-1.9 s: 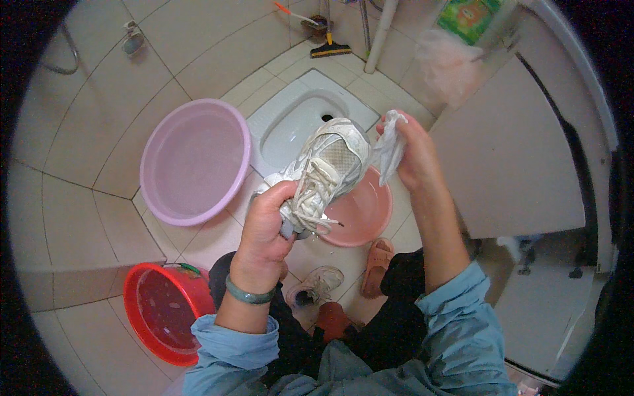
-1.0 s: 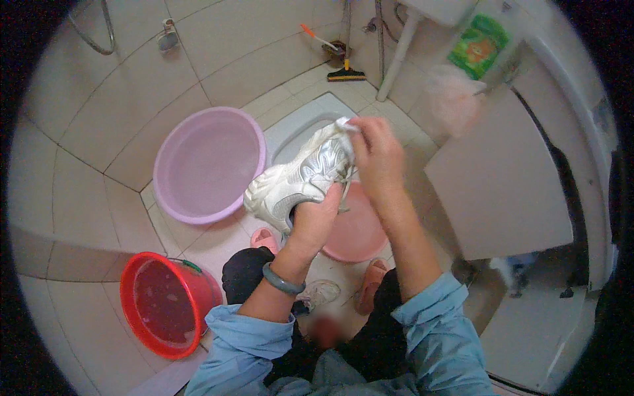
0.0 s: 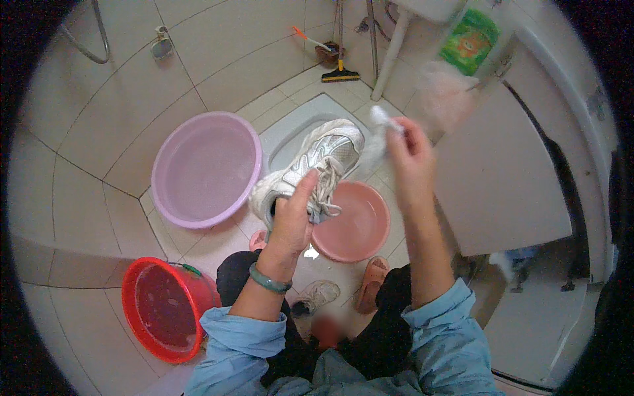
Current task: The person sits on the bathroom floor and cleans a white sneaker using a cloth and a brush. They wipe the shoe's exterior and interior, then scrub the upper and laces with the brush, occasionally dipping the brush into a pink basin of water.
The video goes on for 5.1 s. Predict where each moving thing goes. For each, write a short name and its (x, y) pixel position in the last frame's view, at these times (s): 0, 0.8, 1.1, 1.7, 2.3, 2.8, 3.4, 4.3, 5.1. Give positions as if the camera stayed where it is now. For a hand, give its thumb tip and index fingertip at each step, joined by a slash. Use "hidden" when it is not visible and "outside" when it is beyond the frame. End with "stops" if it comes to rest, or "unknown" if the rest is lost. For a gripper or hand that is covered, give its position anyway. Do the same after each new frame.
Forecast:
white sneaker: (312, 173) (344, 172) (312, 173) (299, 176) (325, 179) (309, 174) (315, 185) (325, 173) (305, 194)
white cloth: (377, 137) (332, 173) (310, 167) (294, 169) (322, 173) (306, 166) (308, 179) (321, 164) (300, 179)
white scrub brush with dark bristles: hidden hidden hidden (506, 246) (515, 247) (510, 250) (395, 249) (388, 195) (388, 160)
left hand: (305, 175)/(320, 165) (318, 162)/(338, 159) (288, 158)/(307, 157) (275, 154)/(293, 155) (307, 172)/(318, 164) (292, 156)/(309, 155) (288, 162)/(304, 163) (293, 156)/(308, 154) (287, 176)/(308, 173)
right hand: (384, 135)/(381, 126) (472, 270)/(474, 261) (504, 264)/(505, 263) (496, 252)/(505, 255) (513, 252)/(516, 250) (509, 266)/(502, 260) (405, 262)/(402, 261) (391, 206)/(390, 189) (398, 197)/(394, 186)

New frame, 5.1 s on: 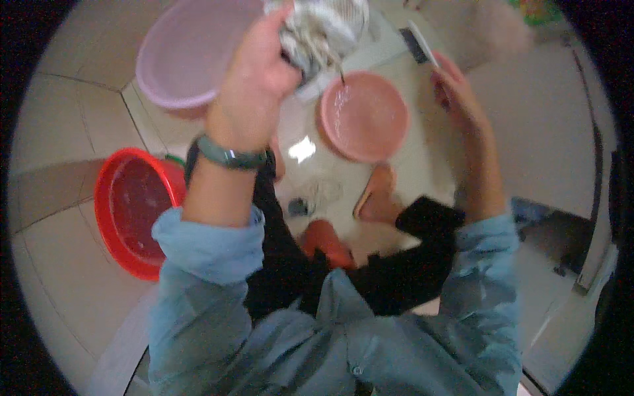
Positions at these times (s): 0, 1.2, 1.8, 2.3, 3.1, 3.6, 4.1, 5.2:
white sneaker: (319, 35) (303, 78) (301, 76) (318, 72) (319, 74) (325, 83) (323, 77) (340, 90)
white cloth: (317, 15) (308, 55) (309, 58) (324, 61) (316, 58) (339, 72) (319, 62) (352, 82)
white scrub brush with dark bristles: (419, 46) (340, 20) (343, 41) (366, 32) (351, 58) (385, 43) (352, 80) (404, 42)
left hand: (300, 6)/(329, 10) (304, 52)/(321, 54) (304, 51)/(318, 54) (307, 50)/(327, 51) (311, 52)/(328, 54) (328, 64)/(342, 66) (324, 62)/(338, 64) (342, 73)/(356, 79)
right hand: (424, 86)/(418, 78) (347, 75)/(355, 44) (343, 90)/(354, 59) (355, 83)/(368, 58) (349, 93)/(366, 61) (366, 92)/(383, 67) (356, 111)/(374, 81) (401, 86)/(411, 66)

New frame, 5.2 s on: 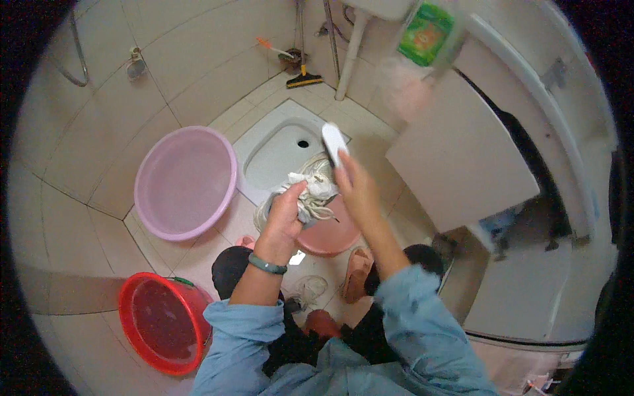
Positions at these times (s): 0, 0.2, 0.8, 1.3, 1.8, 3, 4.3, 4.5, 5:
white sneaker: (305, 192) (307, 190) (298, 190) (302, 187) (295, 184) (317, 199) (319, 195) (326, 198) (367, 189)
white cloth: (311, 184) (300, 184) (300, 184) (300, 190) (295, 182) (323, 186) (302, 189) (313, 198) (352, 193)
white scrub brush with dark bristles: (334, 144) (368, 130) (342, 183) (347, 221) (363, 215) (342, 148) (476, 214) hidden hidden
left hand: (303, 181)/(313, 180) (296, 179)/(308, 177) (293, 181)/(297, 178) (293, 185)/(295, 182) (285, 184)/(289, 179) (311, 186)/(320, 184) (298, 195)/(303, 182) (307, 196)/(316, 189) (338, 174)/(355, 178)
right hand: (341, 175)/(344, 157) (374, 158)/(378, 141) (341, 196)/(347, 181) (349, 227)/(351, 225) (363, 218)/(363, 210) (346, 183)/(348, 164) (476, 230)/(481, 218) (470, 210)/(471, 201) (486, 226)/(489, 222)

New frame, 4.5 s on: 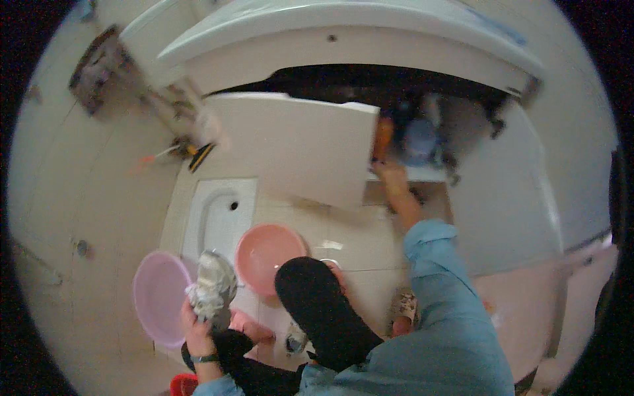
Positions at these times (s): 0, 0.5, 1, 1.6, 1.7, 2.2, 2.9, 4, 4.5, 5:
white sneaker: (213, 290) (230, 268) (212, 270) (202, 268) (203, 267) (204, 261) (196, 266) (180, 262) (184, 272) (186, 272)
white cloth: (204, 297) (222, 278) (206, 272) (202, 236) (206, 236) (197, 231) (207, 254) (182, 228) (185, 226) (201, 209)
left hand: (197, 300)/(204, 289) (205, 274)/(218, 266) (201, 267)/(214, 258) (196, 266)/(209, 256) (200, 265)/(210, 256) (190, 265)/(197, 255) (178, 271)/(185, 260) (172, 273)/(177, 261) (191, 276)/(191, 264) (189, 273)/(190, 262)
right hand: (388, 172)/(382, 163) (416, 174)/(417, 167) (224, 287)/(210, 272) (210, 241)/(203, 230) (209, 243)/(203, 233) (202, 243)/(202, 234) (205, 253)/(202, 247) (186, 231)/(183, 222) (189, 229)/(188, 223) (202, 216)/(198, 206)

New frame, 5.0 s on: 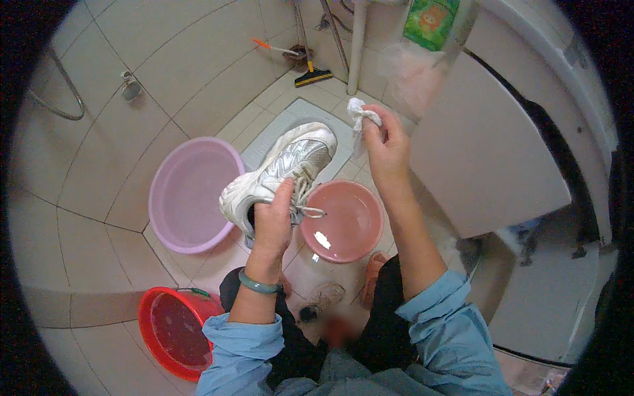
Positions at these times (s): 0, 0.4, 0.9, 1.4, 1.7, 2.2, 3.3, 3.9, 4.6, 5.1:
white sneaker: (280, 178) (293, 180) (274, 168) (274, 191) (267, 185) (286, 183) (348, 215) (337, 215) (309, 202) (273, 177)
white cloth: (361, 118) (334, 133) (341, 137) (277, 166) (358, 137) (343, 155) hidden (291, 224) (316, 182) (338, 179)
left hand: (288, 181)/(291, 169) (279, 179)/(292, 169) (269, 171)/(279, 162) (309, 201)/(304, 179) (294, 194)/(292, 180) (312, 194)/(310, 177) (362, 256)/(371, 236) (353, 243)/(355, 225) (326, 216)/(327, 201) (299, 197)/(289, 197)
right hand: (358, 125)/(356, 113) (337, 144)/(337, 134) (349, 145)/(347, 136) (287, 179)/(282, 166) (358, 138)/(356, 133) (354, 145)/(341, 137) (291, 214)/(288, 208) (304, 214)/(297, 210) (326, 183)/(324, 178) (342, 185)/(340, 178)

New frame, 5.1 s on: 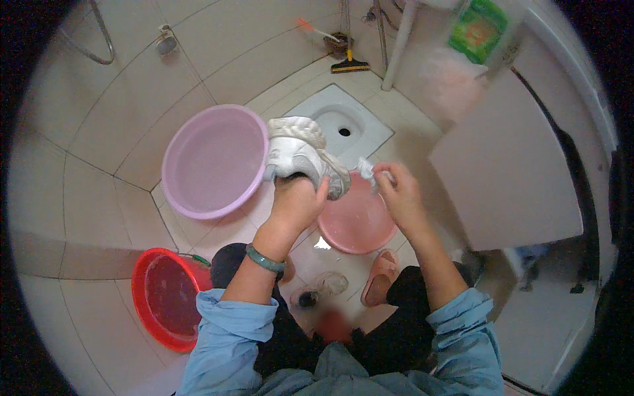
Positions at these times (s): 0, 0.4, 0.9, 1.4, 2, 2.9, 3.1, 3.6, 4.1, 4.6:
white sneaker: (304, 158) (319, 175) (315, 179) (345, 215) (341, 206) (325, 230) (322, 236) (267, 192) (265, 124) (282, 127)
white cloth: (371, 173) (314, 172) (352, 158) (336, 166) (341, 181) hidden hidden (339, 192) (347, 223) (358, 183)
left hand: (329, 184)/(316, 183) (333, 202)/(327, 192) (329, 188)/(317, 184) (356, 216)/(342, 215) (356, 220)/(341, 217) (266, 182)/(264, 173) (270, 221)/(271, 198) (283, 191)/(293, 170) (271, 166)/(306, 137) (275, 171)/(307, 146)
right hand: (375, 180)/(373, 173) (337, 187)/(331, 175) (362, 162)/(356, 158) (340, 169)/(341, 166) (349, 175)/(350, 173) (364, 190)/(362, 181) (370, 190)/(366, 186) (340, 172)/(329, 177) (351, 200)/(334, 205) (372, 188)/(364, 167)

